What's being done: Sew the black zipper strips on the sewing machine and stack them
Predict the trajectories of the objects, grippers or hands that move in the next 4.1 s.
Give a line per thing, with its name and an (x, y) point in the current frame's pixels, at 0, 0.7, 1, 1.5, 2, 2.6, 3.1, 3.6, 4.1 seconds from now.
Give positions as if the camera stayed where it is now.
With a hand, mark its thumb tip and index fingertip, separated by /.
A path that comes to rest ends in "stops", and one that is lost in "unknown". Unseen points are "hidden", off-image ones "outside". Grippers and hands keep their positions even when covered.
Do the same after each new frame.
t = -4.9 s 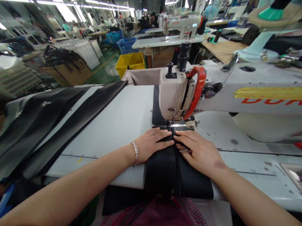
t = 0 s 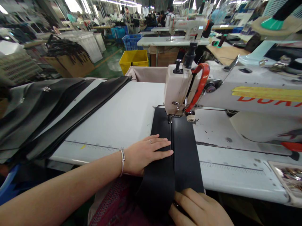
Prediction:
wide black zippered panel: (172, 160) (173, 148) (172, 145) (172, 139) (169, 146) (172, 145) (172, 146) (172, 144) (172, 139)
metal thread snips: hidden (182, 199) (182, 195) (182, 193) hidden hidden hidden hidden (184, 203)
right hand: (181, 208)/(170, 205) (178, 187)/(172, 177) (180, 183)/(171, 174) (179, 180)/(170, 171) (174, 134)/(171, 130) (177, 132)/(179, 132) (176, 123)/(179, 123) (177, 142)/(175, 136) (175, 202)/(175, 175)

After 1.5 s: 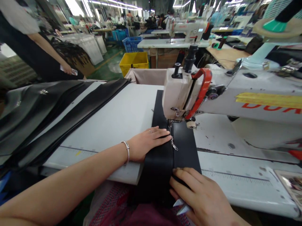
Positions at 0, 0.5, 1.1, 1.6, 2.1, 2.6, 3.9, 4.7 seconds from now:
wide black zippered panel: (172, 146) (168, 153) (172, 152) (172, 152) (172, 151) (171, 145) (164, 122) (159, 107)
metal thread snips: (182, 207) hidden hidden hidden hidden (185, 219) (180, 164) (177, 141)
left hand: (155, 156)/(172, 139) (159, 143)/(166, 132) (158, 162)/(176, 153) (159, 163)/(176, 153) (158, 161)/(173, 144) (155, 159)/(172, 144) (162, 157)/(170, 147) (166, 139)/(170, 131)
right hand: (179, 192)/(169, 181) (173, 139)/(171, 135) (176, 137)/(179, 137) (176, 128)/(179, 127) (177, 148)/(175, 142) (175, 217)/(174, 186) (180, 157)/(173, 151) (178, 138)/(174, 129)

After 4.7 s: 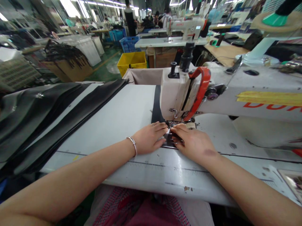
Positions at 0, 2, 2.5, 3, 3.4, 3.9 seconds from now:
black leather strip: hidden (131, 156) (136, 170) (158, 174) (156, 172) (154, 171)
metal thread snips: (177, 142) hidden (179, 155) (180, 153) (180, 154) (178, 153)
left hand: (166, 141)/(169, 132) (120, 165)/(137, 158) (134, 152)/(145, 137) (157, 156)/(173, 144) (154, 157)/(171, 146) (155, 156)/(170, 145)

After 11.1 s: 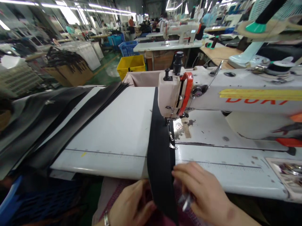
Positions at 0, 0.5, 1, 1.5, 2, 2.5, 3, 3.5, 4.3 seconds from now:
black leather strip: (159, 151) (159, 150) (159, 150) (159, 150) (158, 130) (158, 122) (157, 115) (155, 107) (156, 106)
black zipper with metal slider: (172, 154) (173, 156) (173, 153) (172, 148) (171, 136) (171, 131) (171, 128) (169, 126) hidden
metal thread snips: (186, 201) (184, 200) (183, 199) (182, 198) (179, 190) (179, 180) (177, 156) hidden hidden
right hand: (184, 183)/(172, 172) (178, 143)/(178, 145) (177, 127)/(178, 123) (187, 182)/(169, 171) (184, 176)/(171, 170) (179, 168)/(170, 163) (177, 150)/(171, 146) (176, 136)/(171, 131) (173, 134)/(172, 126)

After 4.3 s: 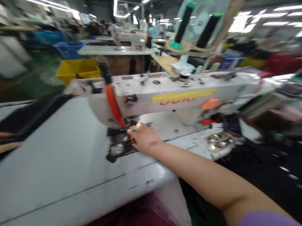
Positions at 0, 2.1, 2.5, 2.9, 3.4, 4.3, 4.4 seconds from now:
black leather strip: hidden outside (98, 206) (103, 198) (92, 200) (77, 210) (72, 211)
black zipper with metal slider: hidden (160, 187) (157, 184) (153, 188) (150, 186) (153, 183) (154, 181)
metal thread snips: hidden hidden (142, 155) (141, 153) (139, 151) (137, 146) (138, 143)
right hand: (134, 142)/(132, 135) (154, 166)/(162, 166) (147, 150)/(131, 145) (144, 150)/(132, 144) (140, 149)/(131, 141) (139, 143)/(131, 135) (138, 140)/(134, 135)

